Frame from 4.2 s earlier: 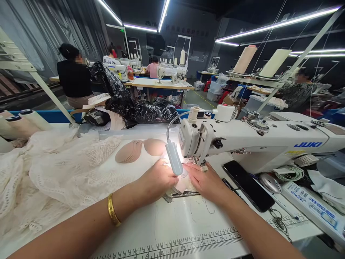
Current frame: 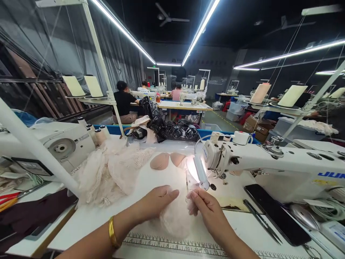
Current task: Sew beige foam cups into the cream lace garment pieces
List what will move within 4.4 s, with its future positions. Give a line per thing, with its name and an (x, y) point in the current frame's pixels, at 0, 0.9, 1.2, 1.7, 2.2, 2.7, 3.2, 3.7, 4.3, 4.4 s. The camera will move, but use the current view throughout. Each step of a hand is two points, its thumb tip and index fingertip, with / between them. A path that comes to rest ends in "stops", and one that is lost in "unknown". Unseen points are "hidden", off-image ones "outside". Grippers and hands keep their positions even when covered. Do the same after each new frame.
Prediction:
cream lace garment piece: (178, 212) (176, 212) (177, 211) (179, 225) (180, 220) (179, 176) (183, 174) (183, 174) (185, 170) (185, 170)
beige foam cup: (178, 159) (171, 166) (170, 164) (175, 207) (177, 210) (195, 192) (199, 194) stops
left hand: (178, 188)/(173, 198) (172, 170)/(176, 164) (169, 160)/(172, 161) (175, 193)/(170, 196) (186, 202)/(181, 198) (188, 197)/(190, 204) (193, 190)/(192, 198) (194, 191)/(195, 199) (201, 191)/(199, 196) (200, 189)/(199, 193)
right hand: (192, 190)/(189, 202) (185, 192)/(186, 203) (187, 191)/(188, 201) (194, 184)/(191, 200) (194, 199)/(192, 203) (205, 195)/(197, 197) (215, 195)/(204, 196) (216, 196)/(208, 198) (214, 195)/(206, 196) (213, 194)/(205, 194)

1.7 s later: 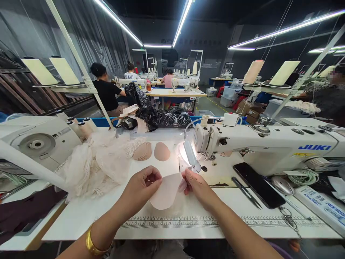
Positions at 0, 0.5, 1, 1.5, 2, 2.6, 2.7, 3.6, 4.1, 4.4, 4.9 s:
cream lace garment piece: (170, 207) (170, 203) (170, 163) (174, 161) (174, 161) (176, 157) (176, 157) (178, 152) (174, 151) (169, 151) (171, 194)
beige foam cup: (167, 191) (168, 194) (186, 176) (191, 176) (193, 176) (192, 175) (192, 174) (190, 173) (187, 167) (180, 150) (172, 194)
left hand: (164, 179)/(160, 183) (176, 187)/(171, 183) (179, 181)/(181, 187) (184, 174)/(183, 182) (185, 176)/(186, 182) (191, 175)/(190, 179) (191, 173)/(190, 177) (187, 165)/(189, 171) unknown
right hand: (184, 169)/(181, 183) (182, 183)/(181, 186) (195, 178)/(188, 181) (205, 177)/(194, 179) (206, 177)/(198, 180) (204, 177)/(196, 179) (203, 176)/(195, 177) (205, 174)/(197, 174) (204, 173)/(197, 173) (199, 173)/(194, 175) (181, 198)/(178, 186)

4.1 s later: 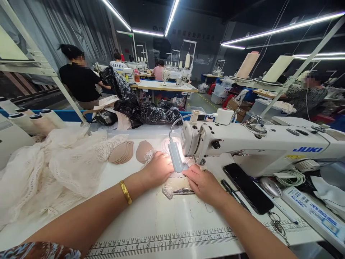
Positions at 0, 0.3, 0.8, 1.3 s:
cream lace garment piece: (159, 153) (152, 153) (148, 215) (158, 214)
beige foam cup: (174, 171) (165, 152) (149, 215) (161, 214)
right hand: (192, 177)/(184, 178) (186, 180)/(181, 181) (160, 220)/(160, 200) (170, 211)/(175, 188)

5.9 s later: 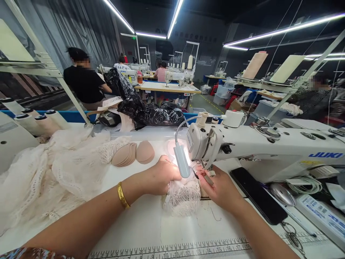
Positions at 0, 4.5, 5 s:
cream lace garment piece: (182, 193) (184, 178) (183, 175)
left hand: (168, 183)/(175, 187) (179, 187)/(176, 194) unknown
right hand: (202, 175)/(197, 174) (199, 190)/(195, 198) (199, 183)/(190, 184)

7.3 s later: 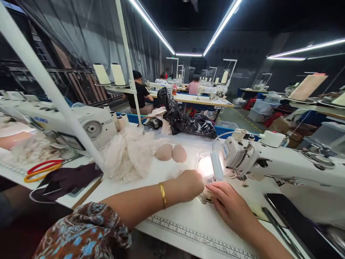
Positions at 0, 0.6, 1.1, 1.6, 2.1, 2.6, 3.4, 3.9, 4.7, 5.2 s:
cream lace garment piece: (201, 189) outside hidden hidden hidden hidden hidden hidden hidden hidden
cream lace garment piece: hidden hidden (132, 156) (141, 155) (139, 157) (205, 212) (196, 208) (193, 207) (196, 215) (205, 220)
black thread snips: (278, 230) (278, 230) (278, 230) (278, 230) (278, 230) (278, 230) (242, 222) (206, 204) (284, 221) (284, 221)
right hand: (216, 194)/(207, 187) outside unknown

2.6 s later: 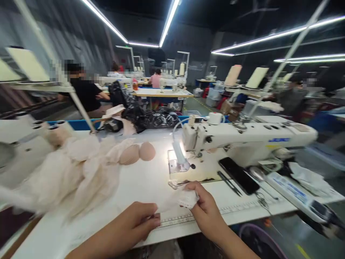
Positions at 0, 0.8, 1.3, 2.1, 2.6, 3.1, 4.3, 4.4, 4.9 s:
cream lace garment piece: (175, 201) (165, 202) (162, 203) (170, 207) (175, 209) (167, 198) (154, 203) (152, 204) (162, 180)
beige foam cup: (147, 151) (147, 151) (147, 151) (147, 151) (147, 151) (147, 151) (169, 186) (169, 186) (173, 178)
black thread snips: (226, 182) (209, 192) (178, 192) (231, 180) stops
left hand: (164, 217)/(153, 229) (177, 199)/(180, 196) (179, 202)/(182, 198) (156, 206)/(148, 210) (168, 192)/(165, 189) (156, 170)/(149, 174) (174, 196)/(181, 175) (172, 188)/(173, 178) (165, 183)/(165, 188)
right hand: (188, 196)/(184, 194) (215, 186)/(211, 187) (181, 194)/(183, 200) (183, 212)/(182, 209) (174, 188)/(174, 188) (174, 175)/(178, 183) (173, 185)/(174, 191) (178, 180)/(177, 185) (181, 177)/(177, 183)

